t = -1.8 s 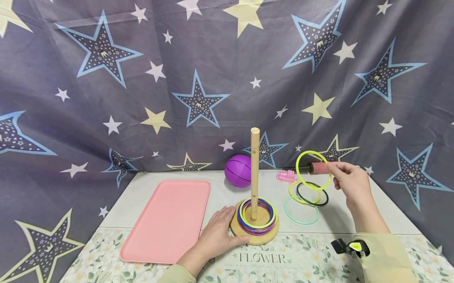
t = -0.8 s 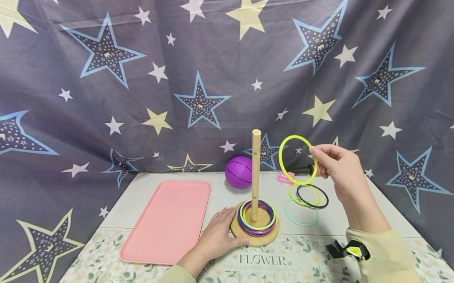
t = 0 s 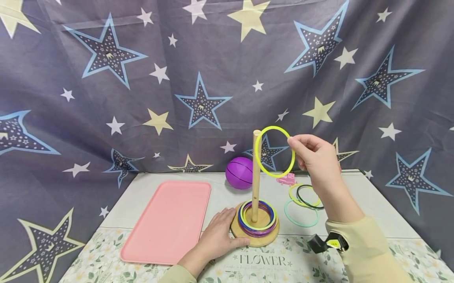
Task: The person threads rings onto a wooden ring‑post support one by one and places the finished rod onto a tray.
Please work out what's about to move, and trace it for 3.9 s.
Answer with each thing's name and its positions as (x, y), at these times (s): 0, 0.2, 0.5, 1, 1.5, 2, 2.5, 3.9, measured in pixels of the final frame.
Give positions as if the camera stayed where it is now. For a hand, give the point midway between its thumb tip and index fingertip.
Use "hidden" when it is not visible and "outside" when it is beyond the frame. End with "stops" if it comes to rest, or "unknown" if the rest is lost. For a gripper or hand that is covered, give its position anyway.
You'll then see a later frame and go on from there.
yellow plastic ring: (275, 152) (270, 150) (263, 149) (259, 153) (259, 161) (260, 170) (260, 180) (259, 204)
right hand: (284, 142) (279, 140) (274, 140) (269, 144) (268, 152) (268, 160) (268, 170) (264, 193)

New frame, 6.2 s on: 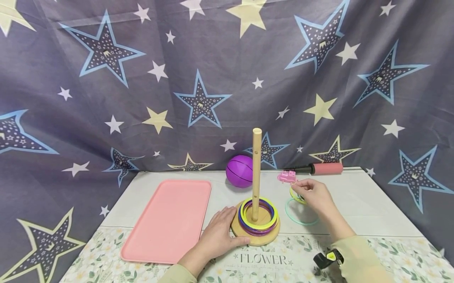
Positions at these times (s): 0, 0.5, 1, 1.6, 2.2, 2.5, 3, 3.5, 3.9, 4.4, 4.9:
right hand: (289, 186) (307, 184) (318, 187) (324, 191) (324, 195) (323, 196) (324, 199) (324, 198) (323, 197) (321, 194) (314, 184)

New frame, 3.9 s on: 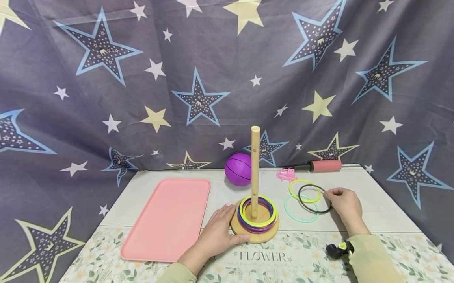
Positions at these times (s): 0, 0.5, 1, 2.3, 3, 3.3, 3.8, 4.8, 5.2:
black plastic ring: (315, 199) (312, 196) (305, 188) (294, 161) (280, 148) (272, 144) (262, 145) (259, 169) (258, 181)
right hand: (322, 194) (319, 191) (313, 182) (299, 150) (287, 136) (279, 132) (270, 134) (266, 158) (264, 170)

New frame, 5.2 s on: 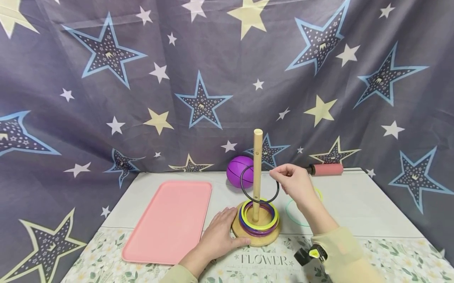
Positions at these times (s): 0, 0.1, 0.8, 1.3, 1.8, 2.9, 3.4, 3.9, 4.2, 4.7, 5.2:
black plastic ring: (260, 183) (259, 187) (260, 201) (259, 207) (259, 212) stops
right hand: (266, 173) (266, 175) (265, 189) (265, 196) (264, 200) (270, 195) (290, 186) (306, 185) (310, 187) (312, 192) (317, 194)

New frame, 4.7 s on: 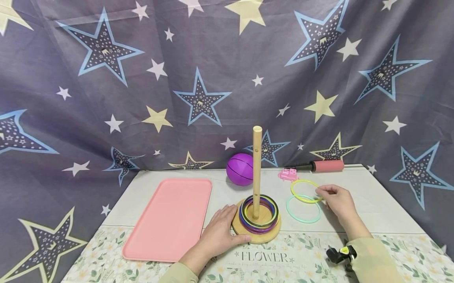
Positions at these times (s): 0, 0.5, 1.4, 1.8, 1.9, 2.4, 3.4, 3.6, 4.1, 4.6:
yellow plastic ring: (307, 191) (307, 191) (307, 191) (307, 192) (308, 194) (310, 199) (308, 196) (307, 191) (300, 180) (298, 176)
right hand: (312, 189) (318, 191) (317, 193) (317, 195) (318, 196) (319, 196) (315, 190) (312, 185) (305, 173) (304, 167)

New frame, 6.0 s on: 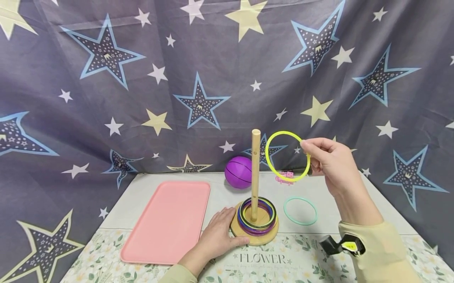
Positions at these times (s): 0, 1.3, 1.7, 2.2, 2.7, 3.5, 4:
yellow plastic ring: (287, 156) (262, 148) (260, 154) (259, 168) (259, 180) (259, 198) (260, 203)
right hand: (294, 146) (272, 137) (269, 144) (266, 157) (266, 168) (264, 185) (263, 190)

